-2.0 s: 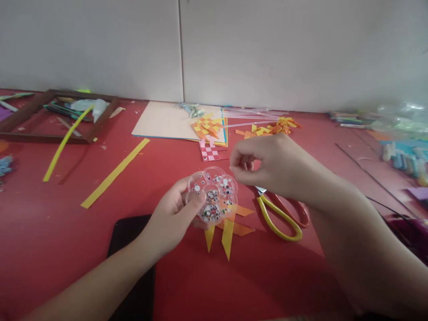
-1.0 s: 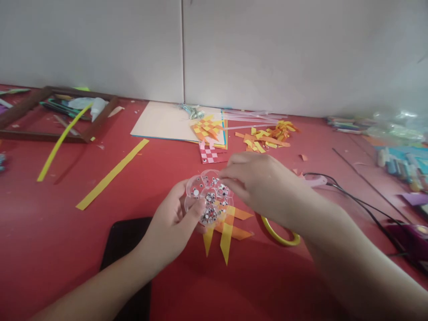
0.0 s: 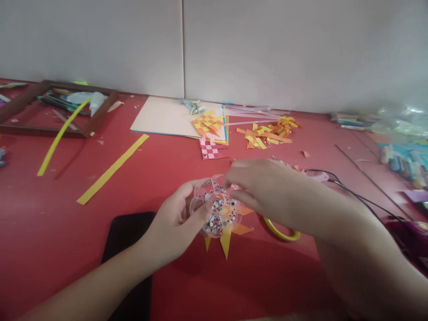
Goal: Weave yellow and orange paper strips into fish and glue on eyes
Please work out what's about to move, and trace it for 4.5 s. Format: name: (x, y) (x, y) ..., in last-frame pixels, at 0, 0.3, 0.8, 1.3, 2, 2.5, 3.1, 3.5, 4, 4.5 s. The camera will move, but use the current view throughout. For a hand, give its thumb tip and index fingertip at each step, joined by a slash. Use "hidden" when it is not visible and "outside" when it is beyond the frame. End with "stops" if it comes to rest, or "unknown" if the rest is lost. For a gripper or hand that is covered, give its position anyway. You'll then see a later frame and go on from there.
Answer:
clear flower-shaped box of googly eyes: (214, 205) (216, 207) (216, 206) (217, 207) (218, 208) (218, 206) (216, 205) (214, 200) (176, 153) (172, 135)
small googly eye: hidden hidden hidden hidden hidden hidden (224, 188) (219, 168) (232, 179) (231, 180)
left hand: (217, 199)/(216, 183) (219, 200)/(219, 185) (216, 201)/(216, 185) (218, 203)/(220, 185) (218, 201)/(218, 186) (218, 200)/(216, 185) (215, 197)/(213, 184) (212, 192)/(208, 181) (171, 149)/(170, 143) (175, 136)/(162, 116)
right hand: (236, 187)/(238, 197) (237, 186)/(243, 202) (236, 187)/(246, 200) (241, 191)/(244, 202) (243, 191)/(233, 200) (240, 193)/(230, 199) (230, 189)/(232, 194) (223, 169)/(222, 175) (238, 173)/(236, 180) (239, 175)/(233, 182)

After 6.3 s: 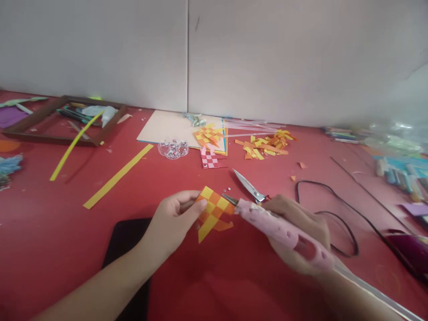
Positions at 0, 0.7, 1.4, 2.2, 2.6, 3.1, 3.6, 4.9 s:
yellow and orange woven paper fish: (213, 210) (215, 218) (216, 220) (213, 217) (213, 215) (216, 221) (217, 223) (217, 224)
pink hot glue gun: (281, 232) (276, 238) (279, 238) (272, 197) (294, 220) (278, 229) stops
left hand: (208, 197)/(208, 200) (216, 214)/(215, 218) (216, 213)/(215, 218) (208, 204)/(206, 208) (210, 204)/(207, 210) (216, 212)/(217, 211) stops
right hand: (270, 223)/(263, 215) (269, 229)/(265, 229) (273, 235)/(271, 232) (272, 235)/(269, 230) (280, 231)/(265, 221) (267, 226)/(265, 226) (270, 227)/(268, 228) (271, 227)/(275, 235)

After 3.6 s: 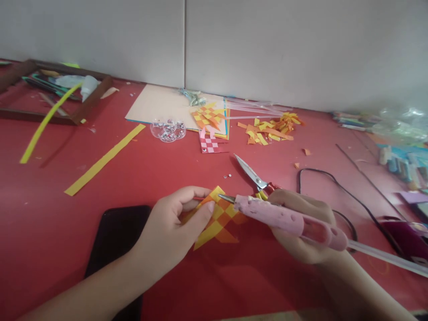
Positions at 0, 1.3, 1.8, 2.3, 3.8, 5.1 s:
yellow and orange woven paper fish: (219, 215) (218, 216) (218, 216) (213, 204) (215, 213) (226, 218)
pink hot glue gun: (289, 221) (287, 221) (288, 224) hidden (309, 174) (309, 174)
left hand: (216, 204)/(218, 203) (216, 203)/(217, 203) (216, 203)/(220, 203) (209, 195)/(209, 201) (212, 199)/(211, 202) (219, 201)/(220, 200)
right hand: (274, 216)/(272, 218) (275, 217)/(279, 225) (277, 220)/(271, 215) unknown

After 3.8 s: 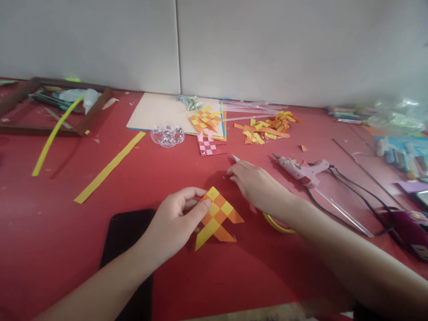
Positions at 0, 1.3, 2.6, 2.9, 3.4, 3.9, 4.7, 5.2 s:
yellow and orange woven paper fish: (216, 212) (226, 216) (223, 221) (224, 219) (227, 222) stops
small googly eye: (229, 176) hidden (221, 201) (224, 201) (225, 203) hidden hidden (226, 206)
left hand: (212, 199)/(212, 202) (218, 201)/(220, 200) (222, 205)/(223, 205) (221, 204)/(217, 206) (222, 207)/(217, 211) (225, 206)/(218, 212) (222, 208)/(219, 208) (222, 209)/(221, 209)
right hand: (241, 177)/(232, 182) (234, 195)/(229, 202) (221, 212)/(217, 191) (226, 195)/(224, 203) (220, 201)/(224, 208) (224, 201)/(226, 208) stops

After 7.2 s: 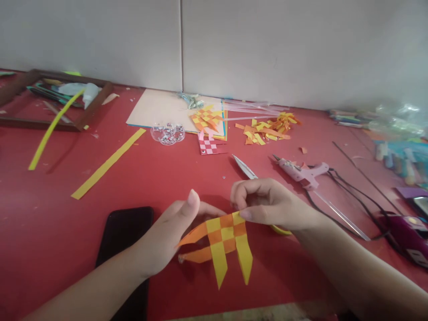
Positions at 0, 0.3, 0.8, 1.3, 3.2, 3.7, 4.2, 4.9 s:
yellow and orange woven paper fish: (226, 235) (242, 200) (263, 177) (294, 182) (213, 190) (217, 195) (219, 200) (218, 200)
pink hot glue gun: (302, 172) (302, 172) (302, 172) (302, 172) hidden hidden (276, 209) (276, 210)
left hand: (194, 187)/(225, 220) (210, 195)/(214, 201) (197, 182)/(197, 173) (279, 137)/(263, 116) (208, 182)/(206, 190) (210, 186)/(206, 189) (210, 190)/(206, 192) (210, 192)/(208, 190)
right hand: (238, 213)/(247, 213) (255, 183)/(261, 186) (279, 162)/(285, 168) (311, 160)/(310, 169) unknown

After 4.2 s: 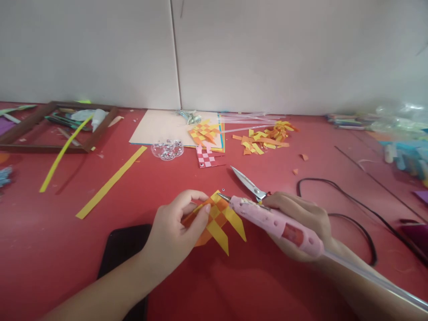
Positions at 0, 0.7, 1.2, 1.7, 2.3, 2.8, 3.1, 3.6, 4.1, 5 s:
yellow and orange woven paper fish: (217, 215) (216, 215) (216, 216) (217, 216) (216, 216) (215, 216) (209, 197) (184, 177) (198, 187) (221, 228)
pink hot glue gun: (276, 224) (276, 224) (276, 223) (277, 224) (276, 224) (297, 190) (305, 177) stops
small googly eye: (223, 190) (223, 190) (223, 190) (223, 190) (223, 190) (223, 190) (223, 190) (223, 190) (223, 196) (222, 207)
left hand: (208, 205)/(205, 207) (208, 208)/(207, 205) (207, 207)/(206, 206) (207, 207)/(206, 206) (207, 206)/(206, 205) (207, 206)/(206, 207) (201, 191)/(200, 193) (178, 176)/(176, 180) (190, 179)/(190, 185) (214, 218)/(219, 208)

